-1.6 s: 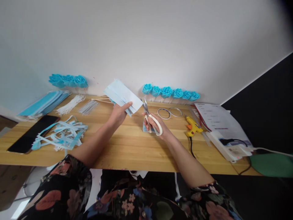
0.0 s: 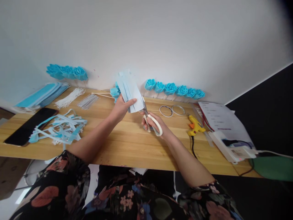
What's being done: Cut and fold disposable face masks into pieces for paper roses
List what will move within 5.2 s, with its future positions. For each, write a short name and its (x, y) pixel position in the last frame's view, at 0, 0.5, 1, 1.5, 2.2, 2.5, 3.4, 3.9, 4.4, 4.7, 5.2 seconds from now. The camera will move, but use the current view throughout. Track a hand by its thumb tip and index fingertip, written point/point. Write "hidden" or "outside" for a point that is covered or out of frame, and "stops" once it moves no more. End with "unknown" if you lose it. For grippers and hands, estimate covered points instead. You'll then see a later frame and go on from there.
light blue pleated face mask: (130, 91) (129, 91) (129, 91) (129, 91) (131, 92) (132, 92) (133, 93) (133, 93) (133, 93) (132, 94) (135, 97)
right hand: (146, 117)/(141, 114) (146, 117)/(141, 114) (146, 117)/(140, 114) (145, 117)/(140, 114) (146, 116)/(142, 115) (146, 116)/(142, 114) (147, 116)/(150, 102) stops

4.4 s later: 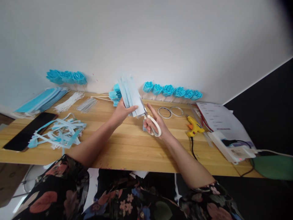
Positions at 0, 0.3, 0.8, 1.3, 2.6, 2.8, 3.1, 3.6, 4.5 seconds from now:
light blue pleated face mask: (131, 96) (130, 96) (133, 100) (134, 101) (132, 100) (131, 101) (133, 102) (135, 105) (134, 105)
left hand: (139, 106)/(133, 98) (138, 103)/(133, 97) (139, 105)/(132, 98) (139, 105)/(135, 100) (138, 105)/(135, 100) (135, 101)/(133, 98) (138, 104)/(134, 99) (141, 107)/(136, 101) (140, 106)/(136, 101)

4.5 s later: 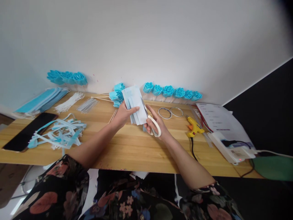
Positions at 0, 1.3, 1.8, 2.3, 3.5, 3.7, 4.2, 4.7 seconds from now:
light blue pleated face mask: (135, 105) (137, 110) (136, 109) (136, 109) (138, 112) stops

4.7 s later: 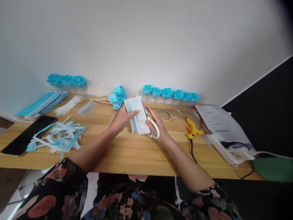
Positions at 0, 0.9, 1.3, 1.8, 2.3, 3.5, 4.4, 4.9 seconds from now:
light blue pleated face mask: (137, 114) (137, 117) (137, 116) (138, 118) (138, 118) (138, 118) (125, 95) (125, 98)
left hand: (140, 109)/(135, 99) (139, 110)/(135, 97) (139, 110)/(134, 96) (140, 111)/(135, 97) (141, 112)/(135, 97) (140, 111)/(135, 97) (129, 103)/(131, 100) (128, 99)/(133, 98)

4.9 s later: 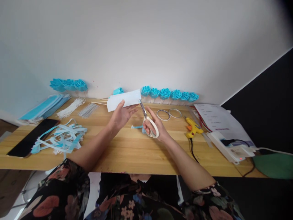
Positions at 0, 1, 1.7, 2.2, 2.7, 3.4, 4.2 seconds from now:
left hand: (127, 100)/(132, 99) (128, 100)/(133, 101) (129, 102)/(133, 108) (135, 107)/(138, 113) (135, 106)/(138, 114) (135, 107)/(136, 114) (137, 109)/(138, 116)

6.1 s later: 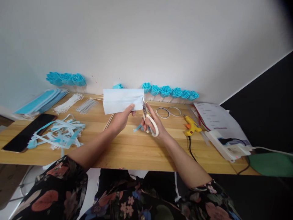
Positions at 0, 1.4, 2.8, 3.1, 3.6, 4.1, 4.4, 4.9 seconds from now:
white-handled scissors: (147, 118) (149, 117) (150, 116) (151, 116) (150, 115) (150, 115) (152, 115) (152, 114)
light blue pleated face mask: (123, 101) (126, 102) hidden (129, 103) (129, 103) (130, 103) stops
right hand: (143, 117)/(145, 103) (146, 115)/(150, 102) (147, 115)/(149, 102) (148, 114)/(150, 102) (147, 114)/(152, 100) (146, 114)/(151, 101) (149, 113)/(150, 101) (149, 113)/(153, 100)

